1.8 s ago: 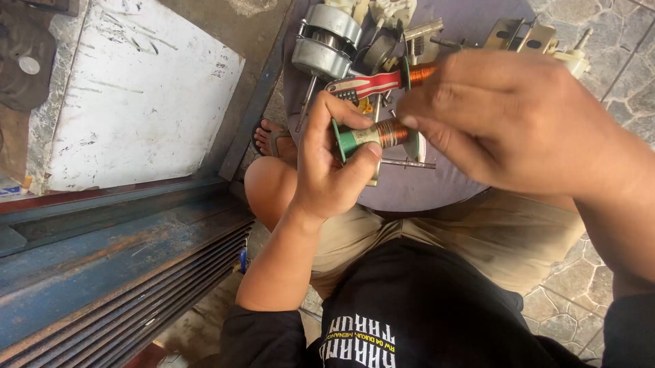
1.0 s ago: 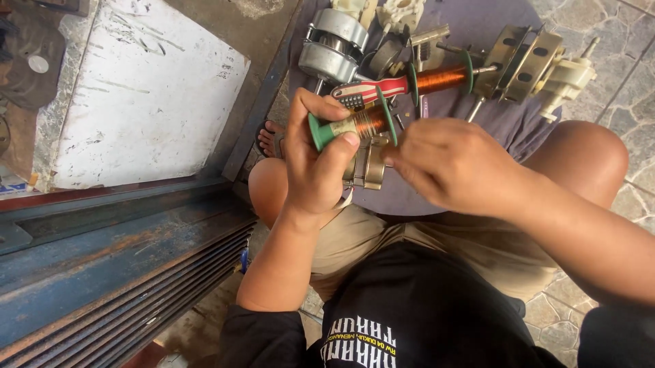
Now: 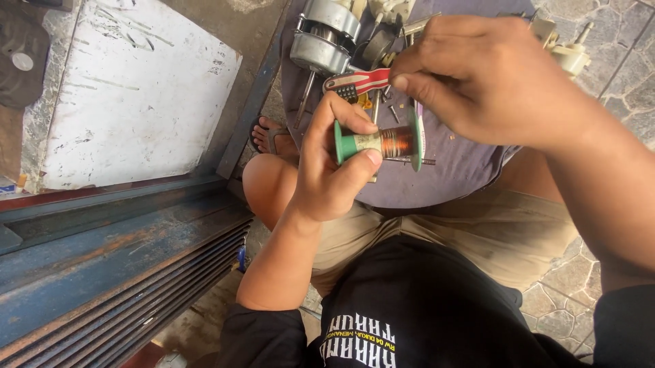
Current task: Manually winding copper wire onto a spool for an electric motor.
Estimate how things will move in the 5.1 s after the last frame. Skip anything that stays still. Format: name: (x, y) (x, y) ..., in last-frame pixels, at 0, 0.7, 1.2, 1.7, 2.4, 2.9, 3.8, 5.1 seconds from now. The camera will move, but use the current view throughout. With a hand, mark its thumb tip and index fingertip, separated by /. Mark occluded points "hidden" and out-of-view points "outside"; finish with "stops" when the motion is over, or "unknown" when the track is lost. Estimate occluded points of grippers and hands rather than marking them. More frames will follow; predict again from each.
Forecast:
green spool with copper wire and tape: (380, 144) (382, 147) (365, 133) (382, 145) (370, 140) (363, 152) (373, 155) (375, 141)
left hand: (374, 151)/(362, 136) (378, 155)/(365, 141) (362, 138)/(348, 130) (378, 152)/(365, 139) (370, 153)/(354, 139) (362, 166)/(346, 147) (371, 169)/(356, 144) (377, 150)/(364, 133)
right hand: (396, 77)/(398, 78) (400, 104)/(398, 100) (398, 171)/(402, 171) (410, 113)/(403, 110) (413, 153)/(421, 173) (396, 153)/(378, 159) (395, 140)/(380, 147) (415, 145)/(410, 159)

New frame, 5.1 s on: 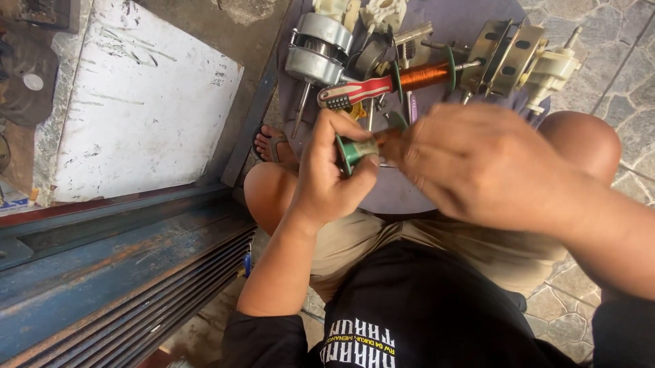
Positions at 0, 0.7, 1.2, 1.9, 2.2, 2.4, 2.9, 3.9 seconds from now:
green spool with copper wire and tape: (369, 149) (361, 129) (369, 146) (404, 161) (393, 153) (365, 113) (394, 166) (377, 150)
left hand: (372, 158)/(358, 142) (361, 136)/(346, 122) (358, 153)/(358, 135) (394, 171)/(389, 151) (388, 171)/(379, 146) (364, 131)/(349, 112) (394, 179)/(386, 158) (378, 165)/(364, 144)
right hand: (408, 154)/(404, 167) (387, 171)/(395, 179) (405, 108)/(386, 128) (410, 108)/(405, 102) (401, 96)/(399, 96) (391, 163)/(397, 167) (397, 114)/(392, 114) (397, 136)/(385, 148)

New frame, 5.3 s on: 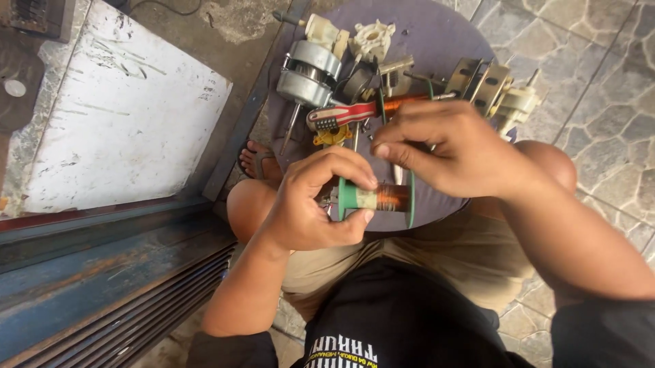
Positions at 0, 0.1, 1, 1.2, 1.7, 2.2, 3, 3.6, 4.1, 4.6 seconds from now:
green spool with copper wire and tape: (377, 198) (370, 186) (385, 175) (389, 181) (355, 150) (363, 145) (359, 139) (353, 145) (378, 179) (363, 156)
left hand: (375, 209)/(372, 188) (370, 199)/(364, 174) (377, 187)/(377, 166) (383, 192)/(378, 172) (357, 164)/(340, 143) (368, 154)/(354, 133) (356, 153)/(348, 133) (358, 158)/(346, 137) (375, 191)/(370, 171) (361, 167)/(356, 148)
right hand: (383, 150)/(373, 154) (380, 162)/(369, 168) (401, 155)/(392, 150) (397, 148)/(389, 144) (369, 177)/(361, 179) (393, 175)/(387, 180) (386, 185)/(380, 174) (378, 168)/(367, 173) (385, 141)/(376, 135) (397, 162)/(392, 165)

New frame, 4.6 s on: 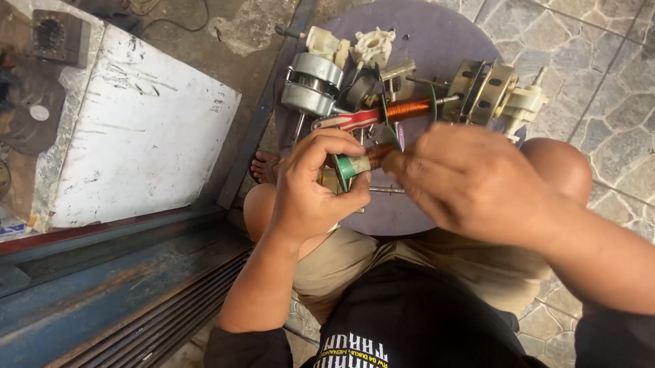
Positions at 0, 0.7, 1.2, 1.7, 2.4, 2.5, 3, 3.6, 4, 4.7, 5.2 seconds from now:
green spool with copper wire and tape: (364, 163) (348, 147) (376, 171) (382, 190) (363, 164) (365, 159) (373, 179) (369, 173) (368, 181) (369, 186) (355, 161)
left hand: (364, 174)/(357, 156) (351, 161)/(336, 139) (383, 187)/(370, 164) (384, 203)/(375, 177) (372, 179)/(355, 154) (372, 170)/(357, 150) (376, 193)/(373, 165) (374, 182)/(371, 168) (384, 197)/(369, 173) (382, 199)/(371, 179) (363, 172)/(351, 152)
right hand: (399, 168)/(394, 171) (376, 187)/(375, 180) (402, 185)/(392, 172) (399, 190)/(393, 178) (397, 183)/(397, 187) (394, 197)/(391, 195) (398, 139)/(385, 141) (399, 159)/(393, 153) (383, 129)/(379, 122) (391, 146)/(385, 141) (390, 191)/(383, 180)

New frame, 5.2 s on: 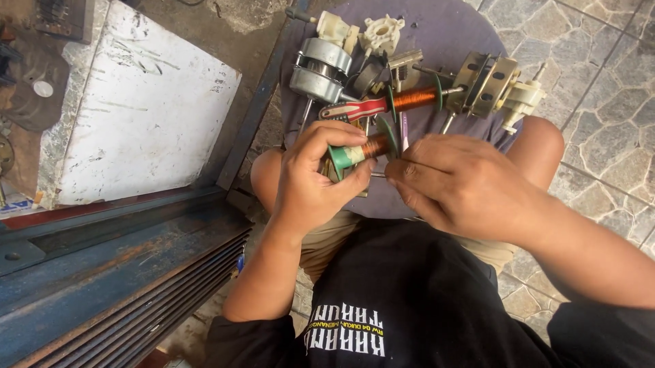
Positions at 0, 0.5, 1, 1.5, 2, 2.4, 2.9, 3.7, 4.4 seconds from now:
green spool with copper wire and tape: (362, 151) (372, 176) (377, 169) (358, 160) (375, 161) (372, 156) (384, 170) (359, 151) (353, 159)
left hand: (370, 161)/(360, 143) (385, 189)/(373, 168) (388, 178)/(380, 160) (371, 172)/(356, 151) (387, 170)/(376, 152) (386, 165)/(371, 147) (395, 180)/(382, 163) (372, 160)/(357, 142) (368, 170)/(351, 151)
right hand: (395, 181)/(389, 169) (393, 143)/(384, 139) (405, 158)/(395, 158) (391, 160)/(378, 162) (402, 148)/(396, 140) (398, 157)/(387, 145) (398, 130)/(392, 127) (393, 162)/(396, 157) (388, 146)/(379, 155)

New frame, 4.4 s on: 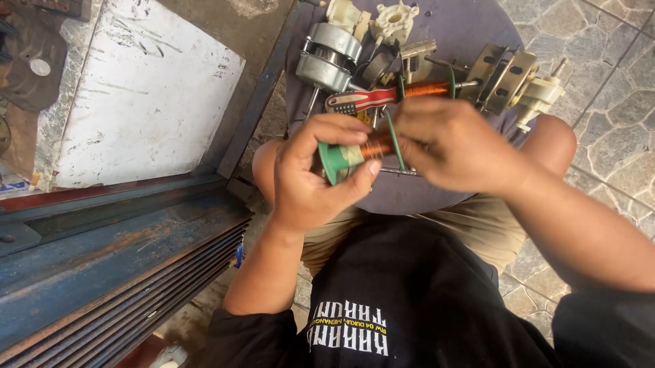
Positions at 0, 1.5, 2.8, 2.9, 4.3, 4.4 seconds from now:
green spool with copper wire and tape: (360, 152) (362, 141) (373, 151) (375, 154) (382, 164) (374, 158)
left hand: (375, 164)/(358, 143) (376, 151)/(363, 131) (387, 158)/(374, 139) (387, 162)/(375, 143) (396, 178)/(380, 156) (387, 171)/(369, 153)
right hand: (396, 140)/(386, 149) (399, 156)/(397, 150) (405, 143)/(392, 134) (409, 132)/(392, 125) (399, 111)/(394, 107) (397, 118)/(387, 121)

